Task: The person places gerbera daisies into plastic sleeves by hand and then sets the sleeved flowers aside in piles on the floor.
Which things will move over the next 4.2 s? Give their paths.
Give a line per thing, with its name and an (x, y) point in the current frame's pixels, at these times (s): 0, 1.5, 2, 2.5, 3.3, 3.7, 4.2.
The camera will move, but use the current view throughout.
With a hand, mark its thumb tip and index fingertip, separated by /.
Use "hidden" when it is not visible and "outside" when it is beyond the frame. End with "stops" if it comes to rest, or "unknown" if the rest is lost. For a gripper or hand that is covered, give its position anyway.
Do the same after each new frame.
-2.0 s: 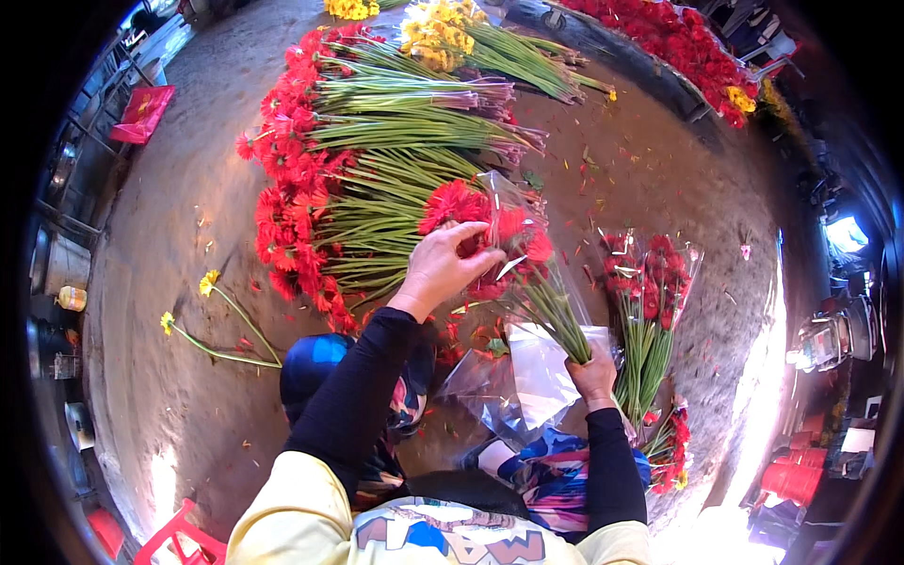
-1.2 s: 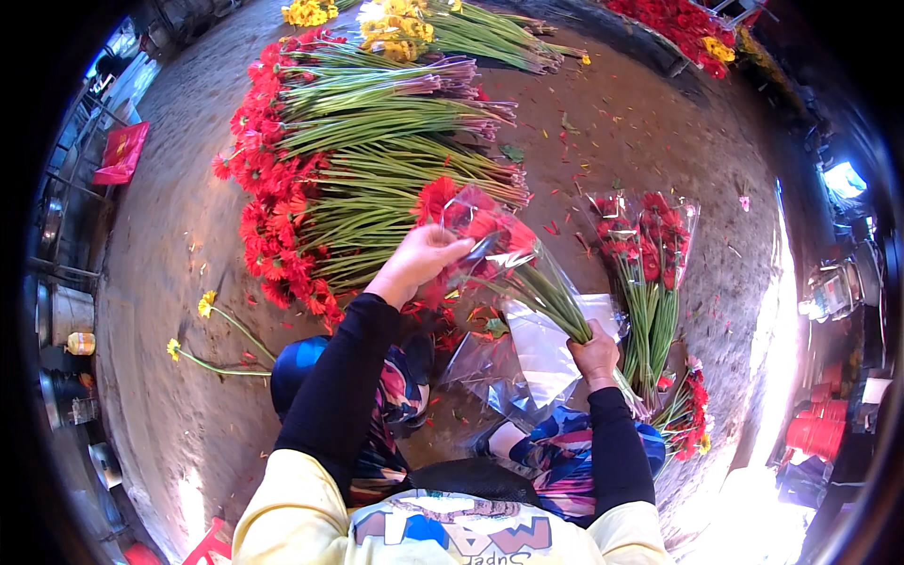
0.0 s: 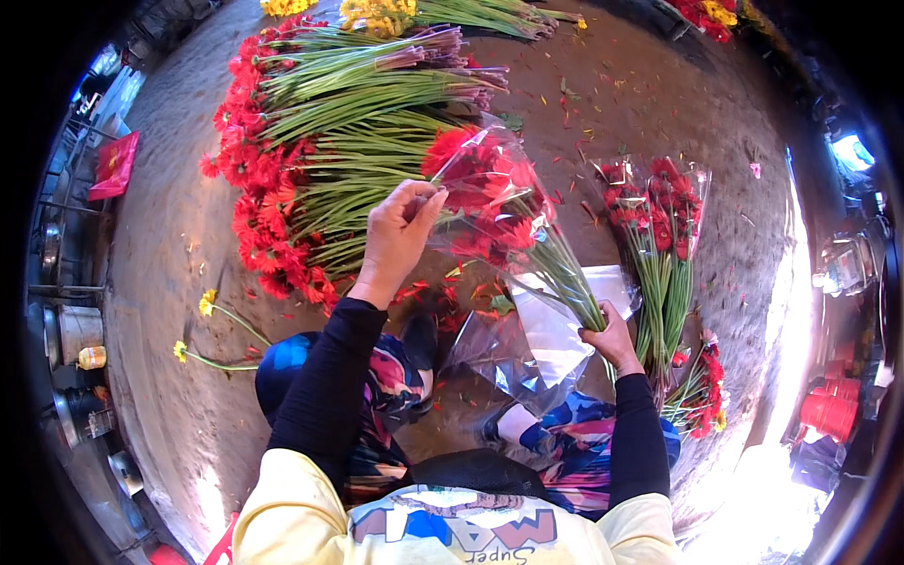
sleeved red gerbera bouquet: (525, 240) (530, 217) (533, 234) (645, 219) (654, 243) stops
clear plastic sleeve: hidden hidden hidden hidden (501, 339) (518, 313) (544, 243)
left hand: (441, 200)/(436, 201) (453, 183)/(423, 159) (389, 137)/(375, 132) (629, 280)/(600, 237) (494, 299)/(488, 293) (509, 285)/(493, 277) (500, 276)/(486, 270)
right hand: (582, 330)/(586, 317) (573, 320)/(580, 299) (586, 329)/(588, 314) (648, 305)/(668, 298) (516, 338)/(523, 335) (543, 301)/(544, 306) (535, 254)/(541, 260)

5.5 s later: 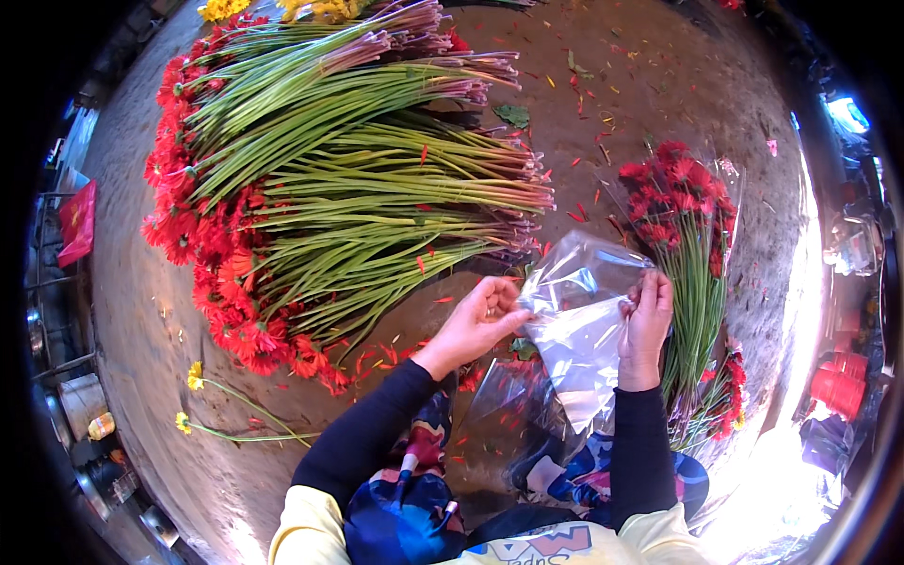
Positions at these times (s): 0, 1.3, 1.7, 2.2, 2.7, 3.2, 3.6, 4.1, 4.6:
clear plastic sleeve: (582, 304) (562, 276) (620, 288) (591, 303) (630, 229) (578, 176) (586, 182) (616, 91) (532, 77)
bunch of red gerberas: (360, 282) (370, 311) (451, 388) (423, 369) (444, 365) (471, 299) (483, 279) (545, 241) (571, 258)
left hand: (518, 313)/(510, 291) (504, 351)/(522, 334) (571, 395)/(550, 363) (515, 362)/(493, 338) (535, 320)/(507, 317) (512, 266)/(492, 269) (519, 252)/(515, 213) (603, 150)/(574, 135) (495, 127)/(471, 116)
right hand: (650, 273)/(644, 275) (602, 277)/(602, 275) (666, 309)/(680, 287) (628, 260)/(631, 256) (573, 240)/(576, 229) (532, 266)/(534, 251) (499, 299)/(516, 264) (507, 281)/(523, 252) (572, 324)/(575, 293)

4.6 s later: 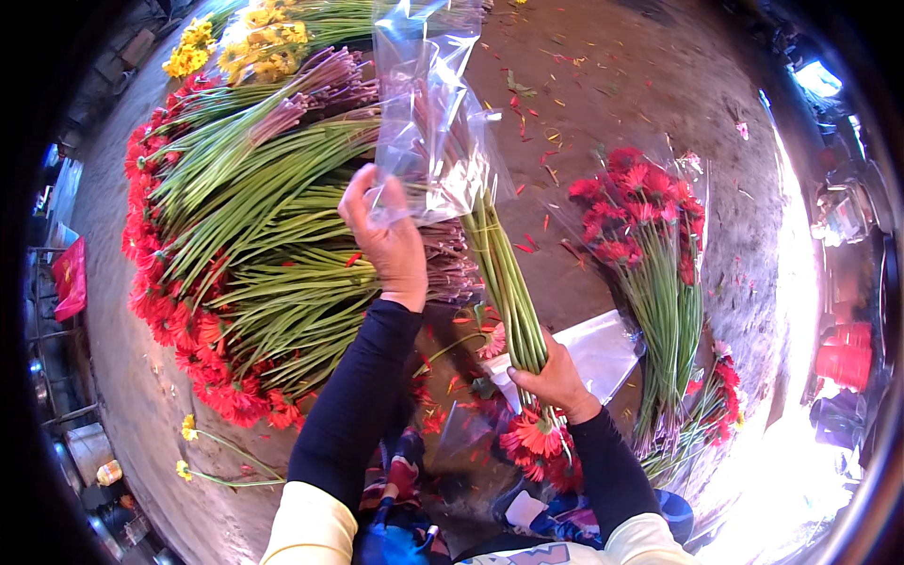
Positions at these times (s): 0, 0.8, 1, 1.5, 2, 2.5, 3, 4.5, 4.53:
clear plastic sleeve: (431, 120) (389, 155) (441, 142) (476, 191) (529, 255) (537, 289) (529, 286) (508, 314) (509, 315)
bunch of red gerberas: (511, 297) (469, 308) (493, 299) (489, 301) (501, 331) (504, 371) (480, 365) (481, 386) (481, 387)
left hand: (400, 182)/(374, 176) (396, 235)/(395, 228) (410, 231)/(409, 226) (464, 297)/(470, 280) (464, 327)/(461, 316) (487, 362)/(485, 362) (484, 365)/(500, 362) (477, 360)/(492, 350) (480, 362)/(495, 352)
right hand: (512, 368)/(515, 334) (482, 367)/(495, 332) (490, 359)/(504, 328) (478, 363)/(480, 323) (517, 297)/(500, 299) (555, 301)/(560, 271) (531, 267)/(549, 256) (507, 372)/(535, 351) (513, 367)/(537, 349)

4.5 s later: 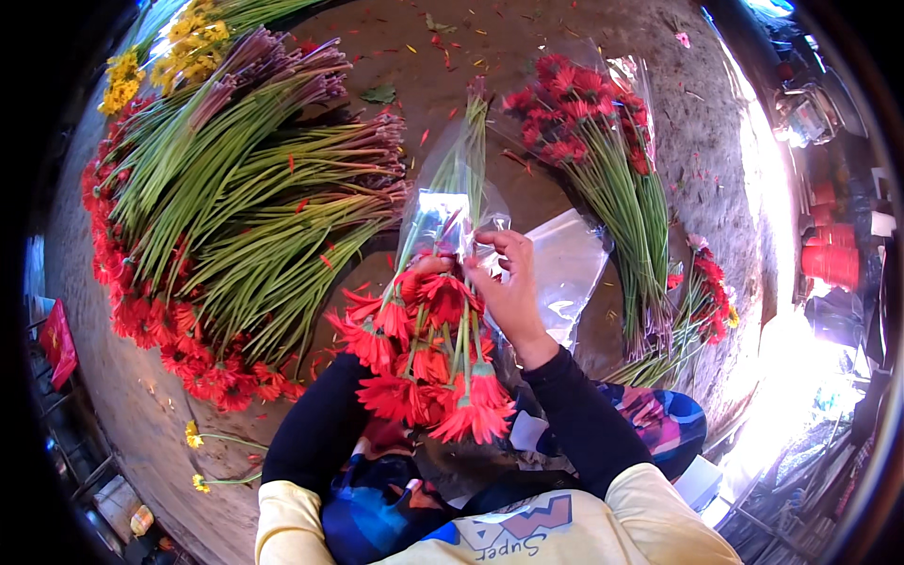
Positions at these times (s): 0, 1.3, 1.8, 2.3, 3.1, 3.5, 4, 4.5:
clear plastic sleeve: (452, 212) (451, 261) (417, 297) (313, 458) (279, 316) (219, 254) (338, 234) (369, 241)
bunch of red gerberas: (441, 290) (442, 296) (386, 395) (337, 520) (259, 359) (202, 261) (337, 229) (371, 227)
right hand: (468, 263)/(488, 241) (493, 331)/(513, 342) (544, 283)/(584, 290) (484, 468)/(506, 446) (393, 279)/(360, 217) (361, 266)/(351, 231) (447, 293)/(447, 261) (487, 283)/(485, 254)

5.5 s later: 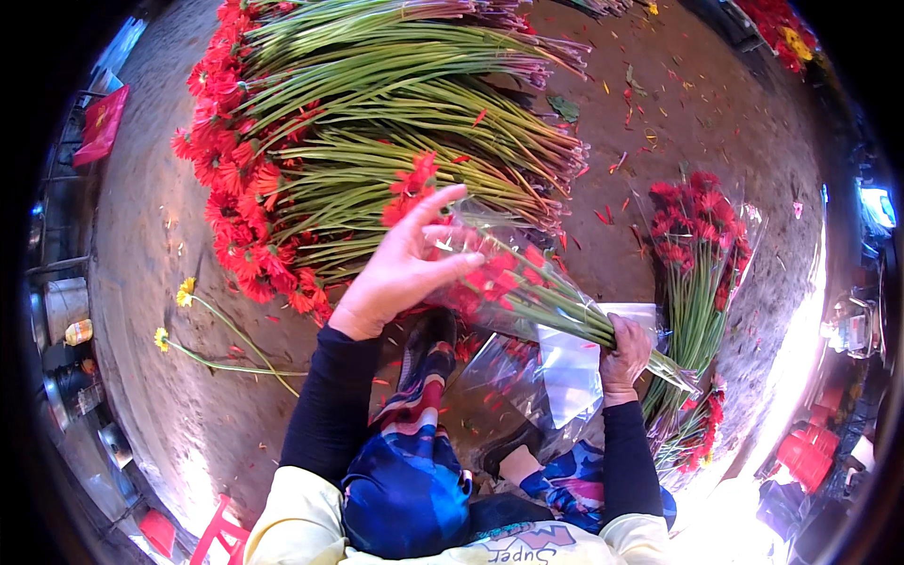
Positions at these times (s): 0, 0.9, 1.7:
clear plastic sleeve: (523, 282) (551, 242) (522, 262)
bunch of red gerberas: (516, 282) (538, 241) (522, 262)
left hand: (470, 252)/(458, 190) (474, 263)/(475, 249) (404, 227)/(410, 220)
right hand: (606, 334)/(612, 315) (595, 346)/(606, 333) (582, 373)/(585, 364)

